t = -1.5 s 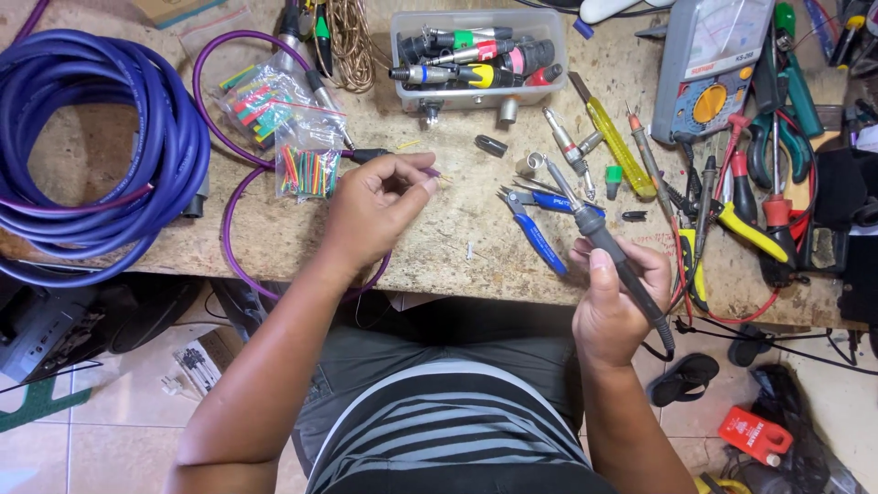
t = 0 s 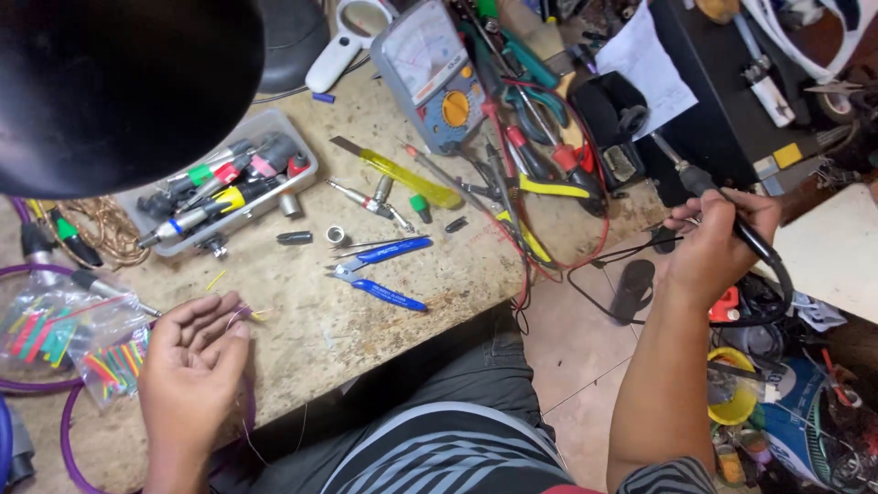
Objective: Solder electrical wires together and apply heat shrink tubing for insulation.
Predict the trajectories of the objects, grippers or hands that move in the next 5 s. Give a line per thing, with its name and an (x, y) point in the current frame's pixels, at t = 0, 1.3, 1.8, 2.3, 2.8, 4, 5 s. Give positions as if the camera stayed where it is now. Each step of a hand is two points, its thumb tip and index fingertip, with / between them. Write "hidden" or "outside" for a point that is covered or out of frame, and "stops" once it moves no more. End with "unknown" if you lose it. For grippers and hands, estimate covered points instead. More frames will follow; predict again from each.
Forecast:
soldering iron: (713, 198) (634, 126) stops
thin purple cable: (236, 318) (218, 398) (211, 407) (220, 398) (224, 400) (195, 429) (106, 371)
yellow-handled wire stripper: (521, 203) (521, 203) (521, 203) (521, 203) (531, 195) (290, 344) (287, 384)
thin solder wire: (248, 436) (219, 482) (205, 486) (218, 479) (225, 485) outside hidden
left hand: (241, 331)/(214, 304) (207, 331)/(204, 325) (192, 336)/(195, 331) (209, 353)/(213, 341) (217, 354)/(219, 344) (170, 377)/(180, 352) (187, 366)/(192, 358)
right hand: (712, 200)/(725, 199) (391, 193)/(389, 171) (357, 280)/(375, 266) (504, 189)/(506, 182) (555, 203)/(557, 170) (313, 375)/(238, 347) (294, 408)/(288, 425)

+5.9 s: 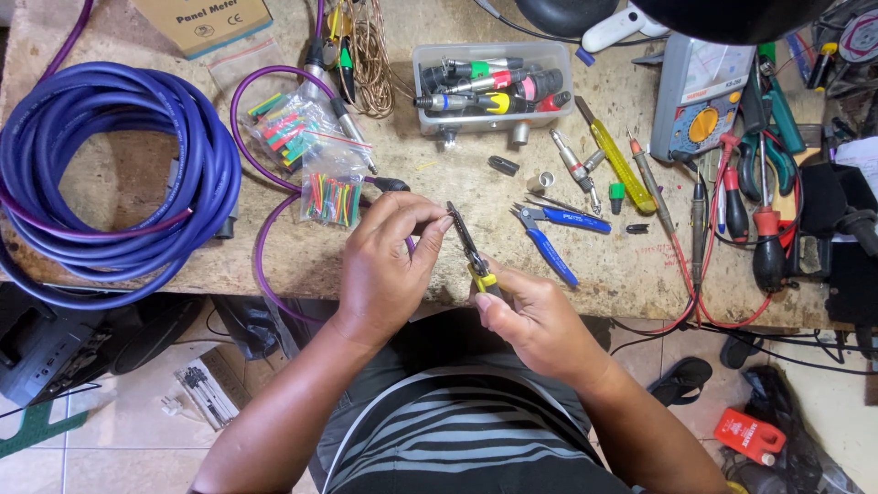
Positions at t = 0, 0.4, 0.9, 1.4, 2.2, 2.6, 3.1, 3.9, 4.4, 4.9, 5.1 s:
thin purple cable: (388, 184) (386, 179) (366, 184) (366, 182) (370, 187) (375, 180) (405, 254) (420, 275) (363, 206) (379, 206) (381, 205)
yellow-handled wire stripper: (480, 272) (487, 269) (490, 267) (474, 261) (475, 259) (494, 258) (721, 235) (710, 241) stops
left hand: (445, 214)/(444, 214) (441, 212)/(444, 216) (437, 198)/(432, 192) (439, 197)/(439, 193) (442, 204)/(440, 201) (448, 198)/(448, 201) (431, 209)/(427, 203) (457, 236)/(458, 224) (463, 240)/(466, 223) (458, 236)/(463, 225) (459, 234)/(465, 225)
right hand: (486, 295)/(466, 259) (486, 289)/(480, 242) (493, 287)/(471, 297) (481, 278)/(461, 286) (480, 280)/(469, 235) (493, 277)/(486, 231) (708, 236)/(771, 221) (473, 235)/(470, 228) (471, 236)/(472, 231) (482, 234)/(483, 222) (480, 237)/(481, 225)

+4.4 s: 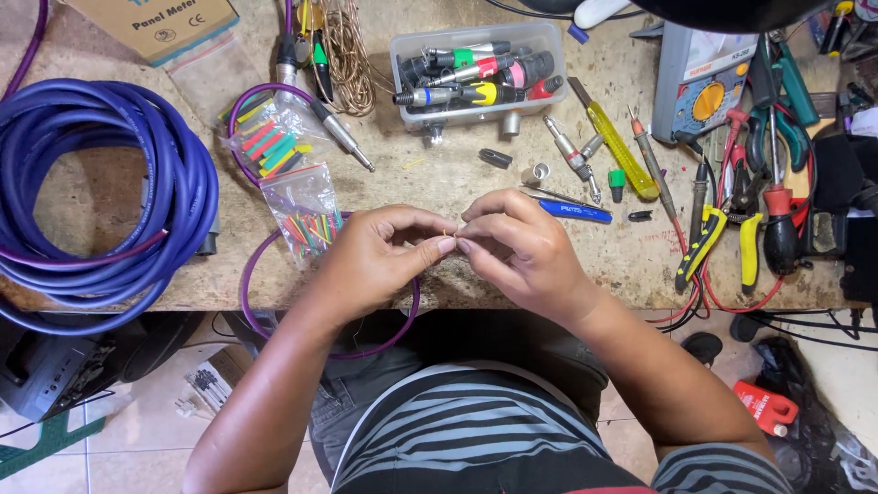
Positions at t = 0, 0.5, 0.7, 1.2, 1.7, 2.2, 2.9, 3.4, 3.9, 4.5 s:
thin purple cable: (346, 215) (363, 214) (364, 213) (363, 213) (366, 214) (384, 214) (367, 219) (370, 222) (384, 220) (375, 222)
left hand: (454, 245)/(456, 226) (448, 242)/(453, 228) (448, 239)/(455, 229) (450, 235)/(456, 228) (452, 240)/(458, 231) (456, 245)/(462, 241) stops
right hand: (461, 242)/(462, 235) (473, 238)/(473, 226) (471, 241)/(471, 229) (472, 235)/(470, 232) (472, 236)/(472, 235) (475, 230)/(477, 249) (477, 244)/(472, 242) (476, 252)/(472, 245) (470, 252)/(474, 250) (473, 258)/(467, 250)

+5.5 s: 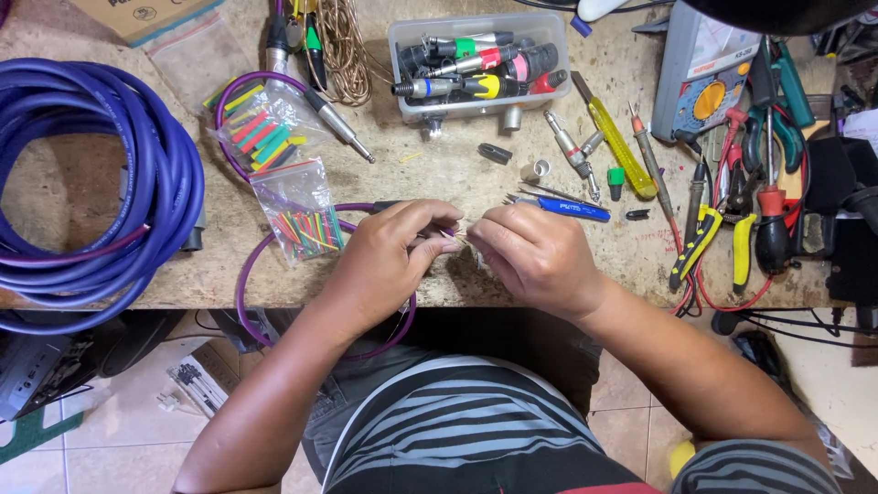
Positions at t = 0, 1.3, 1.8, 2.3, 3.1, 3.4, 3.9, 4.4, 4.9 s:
soldering iron: (866, 204) (866, 204) (866, 204) outside (582, 246) (576, 242) stops
thin solder wire: hidden (396, 312) (419, 323) (442, 333) (472, 256) (470, 248) stops
left hand: (455, 238)/(460, 217) (392, 262)/(368, 231) (404, 307)/(408, 302) (451, 262)/(449, 251) (470, 257)/(465, 262) stops
right hand: (474, 236)/(474, 230) (562, 269)/(558, 264) (874, 270)/(864, 261) outside (607, 245)/(595, 237) (600, 242)/(590, 233) (594, 248)/(586, 235) stops

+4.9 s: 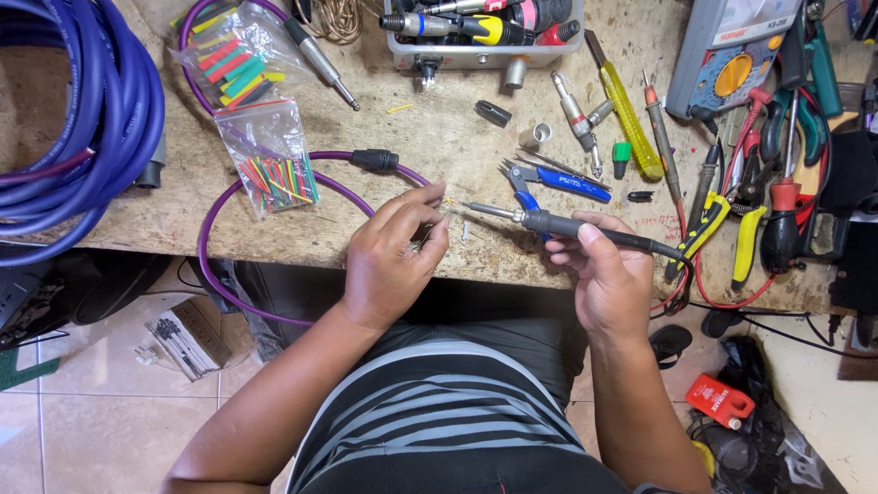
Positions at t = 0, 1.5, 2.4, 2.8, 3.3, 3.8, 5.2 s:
soldering iron: (560, 224) (564, 223) outside outside hidden hidden hidden
thin purple cable: (375, 159) (374, 157) (369, 139) stops
bag of wide heat shrink tubes: (233, 66) (233, 66) (233, 66) (233, 66) (245, 54) (208, 27) outside
bag of green, yellow and blue heat shrink tubes: hidden hidden hidden hidden hidden outside (220, 20)
thin solder wire: (447, 211) (448, 211) hidden hidden (368, 295) stops
left hand: (445, 217)/(440, 221) (447, 215)/(441, 219) (446, 200)/(445, 194) (440, 233)/(428, 220) (242, 74)/(210, 12) (139, 42)/(144, 29) outside
right hand: (584, 229)/(579, 215) (590, 231)/(584, 214) outside outside (830, 256)/(842, 237) (707, 137)/(724, 115) outside

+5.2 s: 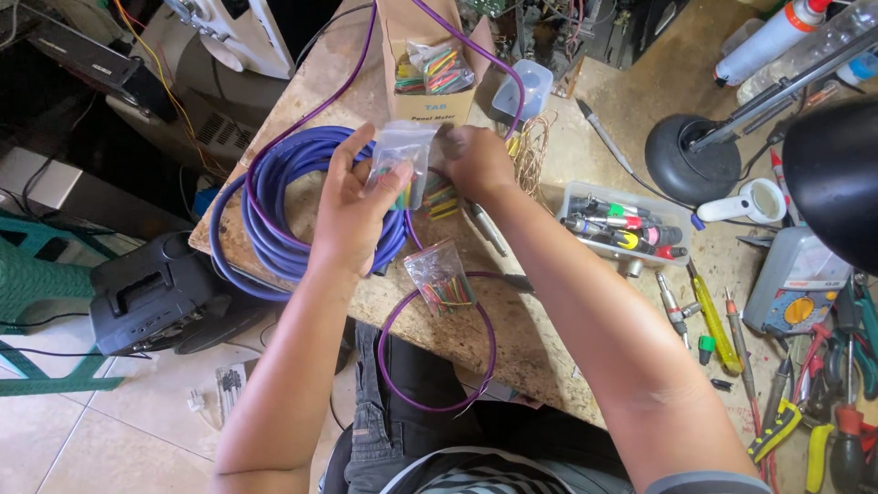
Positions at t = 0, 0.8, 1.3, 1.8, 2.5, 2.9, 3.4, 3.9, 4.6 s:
bag of wide heat shrink tubes: (401, 165) (407, 142) (400, 147) (473, 177) (504, 221) (477, 210) (497, 228) (566, 272) (559, 290)
bag of green, yellow and blue heat shrink tubes: (444, 189) (443, 188) (453, 137) (571, 188) (595, 223) (548, 185) (515, 170) stops
left hand: (405, 167)/(371, 129) (418, 138)/(386, 121) (412, 128)/(384, 98) (485, 160)/(469, 126) (522, 208)/(504, 180) (491, 190)/(471, 160) (513, 212)/(498, 177) (556, 280)/(557, 265) (546, 297)/(539, 279)
right hand: (440, 163)/(443, 141) (431, 151)/(453, 171) (465, 129)/(483, 127) (597, 190)/(600, 192) (620, 226)/(620, 222) (545, 188)/(554, 182) (519, 221)/(522, 192) (624, 294)/(618, 285) (611, 297)/(612, 294)

